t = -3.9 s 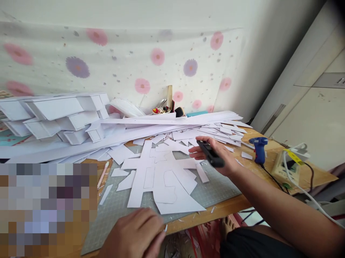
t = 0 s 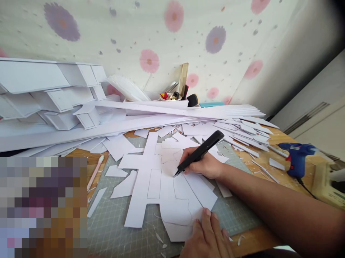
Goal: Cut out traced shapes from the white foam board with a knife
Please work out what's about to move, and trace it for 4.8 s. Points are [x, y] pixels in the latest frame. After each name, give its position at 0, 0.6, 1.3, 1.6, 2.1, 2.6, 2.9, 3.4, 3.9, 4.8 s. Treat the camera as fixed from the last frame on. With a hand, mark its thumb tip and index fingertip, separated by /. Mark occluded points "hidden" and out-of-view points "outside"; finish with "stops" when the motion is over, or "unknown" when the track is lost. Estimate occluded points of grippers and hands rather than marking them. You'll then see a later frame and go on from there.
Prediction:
black utility knife: [200, 151] [202, 153] [203, 154] [203, 153] [206, 155] [206, 152] [208, 154] [212, 157] [213, 156] [214, 154]
left hand: [215, 234]/[218, 225] [217, 236]/[219, 228] [217, 231]/[221, 229] [218, 232]/[221, 228] [217, 231]/[224, 231] [220, 234]/[224, 232] [220, 235]/[225, 231] [218, 235]/[224, 230] [221, 239]/[226, 232] [220, 240]/[224, 231]
right hand: [187, 171]/[183, 167] [186, 172]/[183, 168] [186, 171]/[186, 168] [187, 170]/[187, 168] [189, 176]/[182, 168] [188, 173]/[186, 167] [188, 171]/[195, 167] [191, 175]/[183, 171] [192, 173]/[185, 169] [193, 173]/[187, 169]

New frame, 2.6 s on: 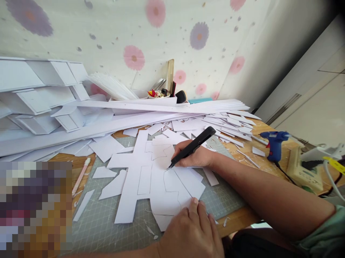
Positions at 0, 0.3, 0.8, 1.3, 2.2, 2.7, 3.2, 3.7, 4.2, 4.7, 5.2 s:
black utility knife: [193, 146] [195, 147] [198, 150] [199, 149] [200, 147] [200, 147] [202, 149] [205, 151] [206, 155] [213, 169] [212, 153]
left hand: [208, 220]/[211, 217] [207, 221]/[211, 216] [206, 221]/[210, 215] [208, 224]/[212, 217] [208, 225]/[211, 217] [209, 224]/[211, 216] [204, 224]/[208, 217] [205, 222]/[208, 216] [206, 225]/[208, 217] [206, 227]/[208, 216] [210, 227]/[211, 214]
right hand: [176, 167]/[175, 162] [177, 166]/[184, 161] [179, 169]/[171, 165] [181, 166]/[174, 164] [181, 167]/[175, 164] [179, 166]/[174, 160] [178, 163]/[176, 158] [178, 164]/[178, 160] [178, 166]/[177, 163] [181, 174]/[181, 169] [183, 163]/[185, 162]

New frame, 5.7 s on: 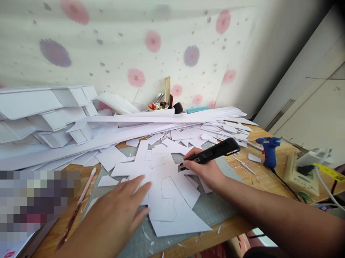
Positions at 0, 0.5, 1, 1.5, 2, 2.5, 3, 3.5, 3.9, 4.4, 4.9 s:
black utility knife: [210, 154] [208, 163] [209, 154] [203, 150] [197, 171] [197, 176] [197, 178] [197, 179] [198, 181] [198, 181] [200, 180]
white foam board with traced shapes: [156, 183] [155, 181] [157, 178] [157, 175] [161, 177] stops
left hand: [144, 208]/[151, 189] [124, 218]/[136, 198] [130, 214]/[140, 195] [162, 226]/[167, 205] [183, 213]/[188, 205] [183, 214]/[186, 205] [183, 215]/[186, 206] [183, 215]/[186, 206] [182, 215]/[186, 205] [184, 219]/[187, 205] [187, 220]/[187, 205]
right hand: [184, 162]/[186, 161] [194, 179]/[197, 177] [194, 159]/[194, 161] [178, 157]/[181, 153] [172, 175]/[173, 166] [171, 178]/[172, 169] [171, 179]/[173, 170] [171, 180]/[172, 171] [172, 181]/[173, 172] [175, 181]/[173, 174] [177, 182]/[175, 175]

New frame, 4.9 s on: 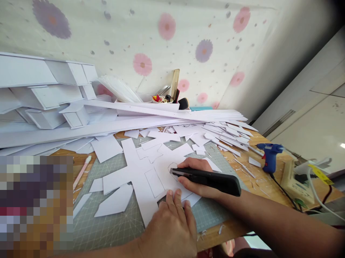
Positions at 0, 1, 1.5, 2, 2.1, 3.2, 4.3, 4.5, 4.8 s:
black utility knife: [206, 179] [212, 175] [213, 171] [215, 158] [215, 158] [206, 158] [210, 159] [212, 158] [212, 157]
left hand: [188, 219]/[188, 203] [182, 240]/[187, 203] [180, 240]/[186, 204] [179, 242]/[187, 204] [180, 242]/[187, 204] [181, 239]/[188, 204] [179, 240]/[188, 204] [177, 241]/[187, 204] [175, 241]/[187, 205]
right hand: [181, 179]/[179, 172] [185, 180]/[183, 175] [188, 182]/[185, 175] [195, 172]/[190, 161] [195, 171]/[189, 159] [189, 176]/[186, 171] [193, 176]/[190, 172] [195, 175]/[191, 171] [196, 174]/[192, 169]

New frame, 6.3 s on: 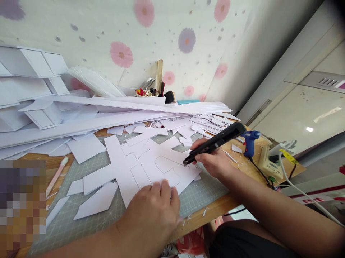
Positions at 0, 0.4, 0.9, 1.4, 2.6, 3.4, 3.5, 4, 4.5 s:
black utility knife: [215, 143] [215, 167] [207, 168] [207, 171] [213, 175] [218, 175] [218, 175] [225, 150] [206, 164]
left hand: [175, 214]/[173, 192] [166, 196]/[173, 186] [163, 192]/[171, 183] [164, 192]/[171, 183] [163, 193]/[170, 185] [159, 191]/[170, 185] [159, 190]/[170, 184] [162, 195]/[170, 184] [163, 193]/[170, 185]
right hand: [196, 156]/[194, 148] [183, 167]/[187, 161] [178, 169]/[179, 161] [178, 172]/[179, 163] [185, 177]/[182, 170] [190, 182]/[187, 175] [191, 182]/[188, 175] [195, 168]/[195, 162] [180, 168]/[178, 160]

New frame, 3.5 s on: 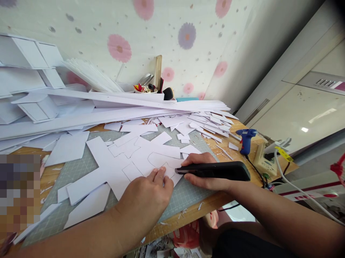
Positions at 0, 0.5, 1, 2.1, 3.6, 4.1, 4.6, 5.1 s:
black utility knife: [213, 171] [221, 147] [202, 161] [206, 165] [206, 156] [219, 157] [187, 172] [170, 164]
white foam board with traced shapes: [139, 163] [139, 163] [139, 163] [139, 164] [147, 154] [138, 129] [121, 121] [105, 105]
left hand: [155, 185]/[166, 180] [158, 191]/[166, 179] [159, 188]/[166, 181] [155, 187]/[165, 182] [194, 239]/[184, 237] [194, 215]/[184, 164] [148, 156]/[147, 147] [128, 149]/[119, 151]
right hand: [186, 178]/[184, 171] [191, 164]/[191, 158] [176, 164]/[175, 156] [180, 170]/[178, 165] [192, 136]/[189, 121] [203, 127]/[208, 108] [175, 148]/[170, 132] [178, 143]/[173, 134]

